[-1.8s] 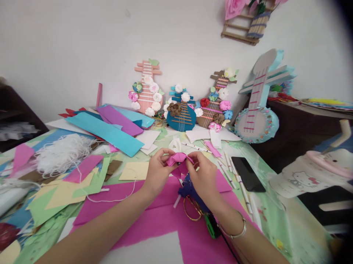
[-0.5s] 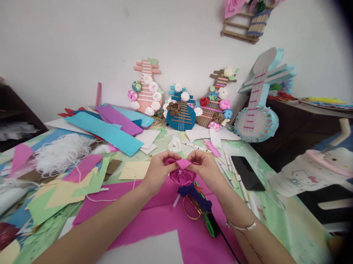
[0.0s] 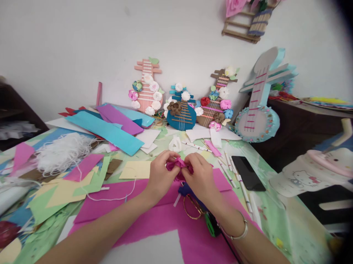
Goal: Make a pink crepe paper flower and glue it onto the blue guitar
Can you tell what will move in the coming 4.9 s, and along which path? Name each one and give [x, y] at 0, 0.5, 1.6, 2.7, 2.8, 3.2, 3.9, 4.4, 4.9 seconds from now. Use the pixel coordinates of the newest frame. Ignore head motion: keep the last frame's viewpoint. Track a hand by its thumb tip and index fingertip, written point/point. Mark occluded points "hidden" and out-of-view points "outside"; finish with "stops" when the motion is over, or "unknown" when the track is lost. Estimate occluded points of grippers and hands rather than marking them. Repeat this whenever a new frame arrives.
left hand: [178, 165]/[181, 161] [177, 161]/[184, 159] [184, 167]/[185, 154] [180, 161]/[183, 161] [180, 161]/[185, 160] [182, 163]/[186, 159] [173, 148]/[182, 152] [176, 151]/[185, 156] [185, 160]/[185, 159]
right hand: [188, 167]/[186, 169] [192, 162]/[185, 160] [189, 159]/[187, 146] [183, 157]/[176, 160] [183, 157]/[176, 160] [186, 155]/[180, 159] [183, 162]/[177, 161] [180, 167]/[171, 166] [183, 159]/[177, 158]

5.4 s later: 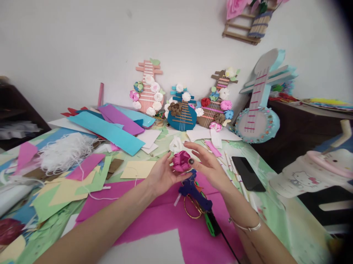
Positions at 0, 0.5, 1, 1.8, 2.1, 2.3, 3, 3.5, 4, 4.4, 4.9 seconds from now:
pink crepe paper flower: [181, 162] [180, 157] [174, 156] [148, 152] [151, 152] [152, 153] [146, 148] [104, 177] [57, 213] [89, 212] [102, 205]
dark blue paper guitar: [182, 114] [182, 114] [182, 114] [182, 114] [182, 114] [182, 115] [179, 115] [139, 183] [128, 200] [123, 201] [123, 201]
left hand: [173, 153]/[182, 155] [168, 144]/[182, 147] [176, 175]/[178, 146] [153, 159]/[149, 145] [157, 163]/[152, 146] [158, 162]/[152, 146] [150, 159]/[148, 141] [98, 206]/[113, 159] [62, 234]/[65, 186] [96, 223]/[99, 193] [109, 214]/[107, 188]
right hand: [189, 158]/[185, 147] [182, 172]/[181, 145] [183, 164]/[182, 147] [194, 121]/[195, 122] [193, 121]/[193, 123] [193, 120]/[193, 121] [197, 124]/[200, 128] [173, 181]/[175, 187] [166, 213]/[169, 207] [196, 204]/[196, 196] [197, 198]/[206, 187]

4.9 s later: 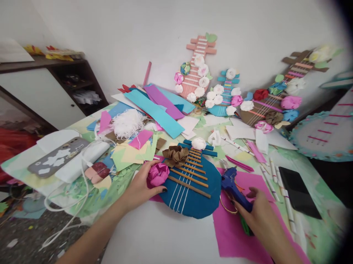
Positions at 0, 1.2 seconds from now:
pink crepe paper flower: [158, 175] [151, 161]
blue hot glue gun: [234, 189] [275, 194]
left hand: [164, 184]/[161, 162] [158, 172]/[160, 150]
right hand: [237, 198]/[246, 190] [263, 202]/[264, 194]

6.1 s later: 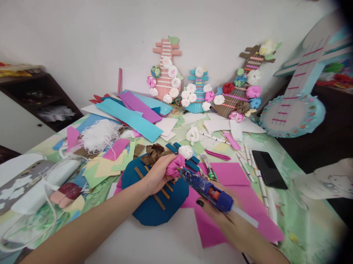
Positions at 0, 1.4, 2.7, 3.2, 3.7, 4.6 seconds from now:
pink crepe paper flower: [175, 166] [173, 166] [164, 164] [159, 164] [167, 151] [180, 156]
dark blue paper guitar: [157, 187] [157, 187] [157, 187] [156, 188] [166, 176] [184, 154]
blue hot glue gun: hidden [205, 193] [247, 203] [252, 211] stops
left hand: [179, 154]/[182, 162] [174, 156]/[180, 161] [165, 153]/[174, 158] [160, 151]/[167, 148] [165, 147]/[172, 140] [184, 156]/[188, 147]

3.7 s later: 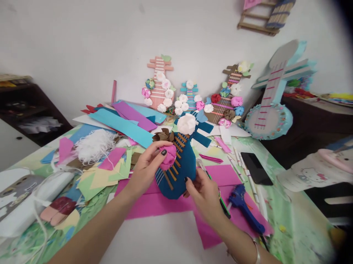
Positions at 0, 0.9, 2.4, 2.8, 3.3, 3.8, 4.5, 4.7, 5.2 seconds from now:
pink crepe paper flower: [168, 155] [179, 159] [179, 163] [180, 167] [178, 167] [178, 169] [181, 166] [179, 166] [175, 171]
dark blue paper guitar: [166, 180] [181, 158] [179, 159] [179, 159] [178, 159] [178, 160] [180, 159] [179, 159] [176, 159]
left hand: [166, 151]/[171, 145] [182, 159]/[185, 150] [174, 159]/[176, 152] [178, 162]/[179, 157] [175, 164]/[179, 155] [174, 168]/[179, 157] [176, 171]/[182, 157] [174, 170]/[181, 154] [164, 164]/[175, 164]

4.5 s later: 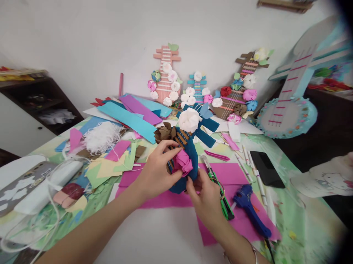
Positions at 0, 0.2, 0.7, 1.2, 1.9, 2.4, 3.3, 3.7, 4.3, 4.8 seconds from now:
pink crepe paper flower: [183, 162] [181, 162] [176, 167] [175, 165] [176, 165] [175, 165] [179, 165] [182, 161] stops
left hand: [177, 167]/[185, 153] [175, 165]/[184, 150] [165, 158]/[176, 160] [164, 157]/[174, 158] [167, 163]/[166, 169] [167, 165]/[170, 172] [175, 162]/[179, 167] [174, 161]/[182, 161] [177, 158]/[183, 161] [178, 158]/[182, 161]
right hand: [189, 179]/[189, 180] [188, 180]/[188, 181] [186, 184]/[185, 186] [185, 186]/[182, 187] [186, 185]/[183, 187] [185, 185]/[182, 186] [185, 185]/[183, 186] [187, 182]/[186, 183] [190, 179]/[190, 182] [190, 180]/[189, 182]

